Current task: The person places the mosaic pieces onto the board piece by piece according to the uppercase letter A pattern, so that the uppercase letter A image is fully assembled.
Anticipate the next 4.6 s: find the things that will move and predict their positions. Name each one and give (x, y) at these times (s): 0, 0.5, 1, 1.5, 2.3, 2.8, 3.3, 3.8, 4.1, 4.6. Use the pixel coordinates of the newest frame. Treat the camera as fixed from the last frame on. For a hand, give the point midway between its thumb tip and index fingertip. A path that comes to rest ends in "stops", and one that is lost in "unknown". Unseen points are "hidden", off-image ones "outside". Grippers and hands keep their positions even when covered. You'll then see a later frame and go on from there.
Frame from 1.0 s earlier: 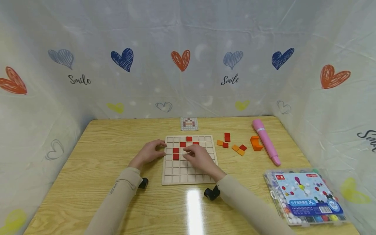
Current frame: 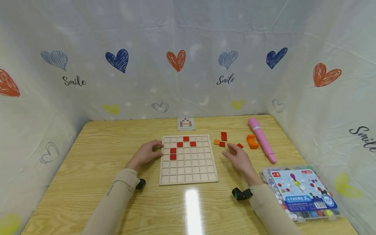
red square mosaic tile: (222, 144) (222, 144) (222, 144) (222, 146) (218, 145) (205, 151) (187, 158) (176, 163) (173, 164) (172, 163)
right hand: (225, 148) (224, 143) (221, 144) (220, 146) (215, 146) (202, 152) (185, 159) (174, 163) stops

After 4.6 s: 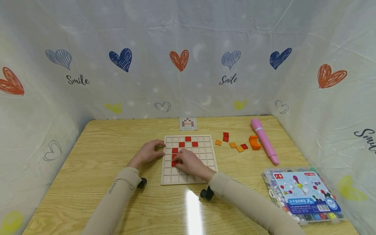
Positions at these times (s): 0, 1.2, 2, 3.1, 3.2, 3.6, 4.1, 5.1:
red square mosaic tile: (226, 139) (226, 139) (226, 139) (226, 138) (225, 139) (225, 144) (225, 144) (206, 149)
right hand: (173, 164) (205, 153) (229, 141) (224, 137) (225, 139) (223, 144) (223, 144) (205, 149)

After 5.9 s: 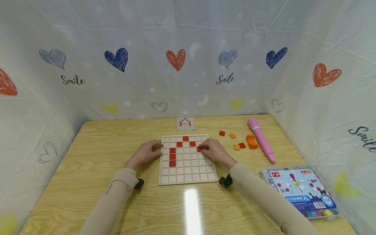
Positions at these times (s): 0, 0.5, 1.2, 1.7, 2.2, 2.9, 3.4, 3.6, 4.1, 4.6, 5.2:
red square mosaic tile: (222, 133) (222, 133) (222, 133) (222, 133) (222, 133) (220, 135) (221, 136) (222, 140) (222, 142) (215, 146) (207, 155)
right hand: (199, 149) (198, 148) (220, 143) (222, 137) (222, 133) (220, 136) (219, 136) (221, 140) (220, 142) (213, 146) (205, 155)

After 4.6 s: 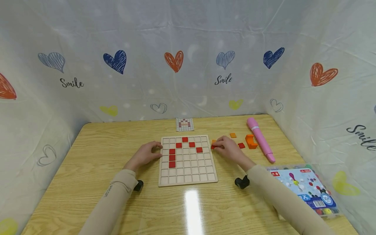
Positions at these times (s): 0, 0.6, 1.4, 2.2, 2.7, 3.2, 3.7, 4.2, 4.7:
red square mosaic tile: (214, 146) (206, 156) (199, 156) stops
right hand: (212, 146) (204, 156) (199, 156) (198, 156) (212, 150) (236, 149) (241, 148) stops

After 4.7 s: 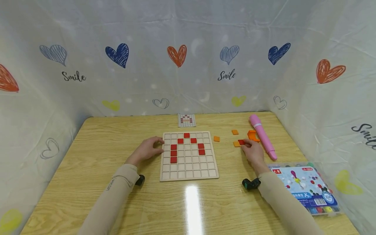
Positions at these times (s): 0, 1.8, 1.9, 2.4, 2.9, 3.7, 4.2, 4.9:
red square mosaic tile: (241, 142) (238, 148) (239, 148) (238, 148) (239, 146) (225, 147) (212, 153) (203, 159)
right hand: (242, 143) (237, 147) (237, 147) (235, 148) (237, 146) (221, 147) (209, 153) (202, 159)

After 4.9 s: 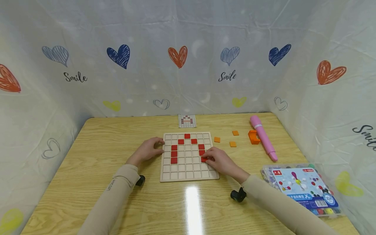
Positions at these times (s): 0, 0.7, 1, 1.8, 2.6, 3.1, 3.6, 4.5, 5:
orange square mosaic tile: (233, 144) (233, 144) (233, 144) (233, 144) (233, 144) (233, 145) (233, 146) (228, 142) (202, 143)
right hand: (203, 160) (202, 160) (202, 160) (222, 148) (234, 143) (232, 146) (232, 146) (226, 143) (201, 144)

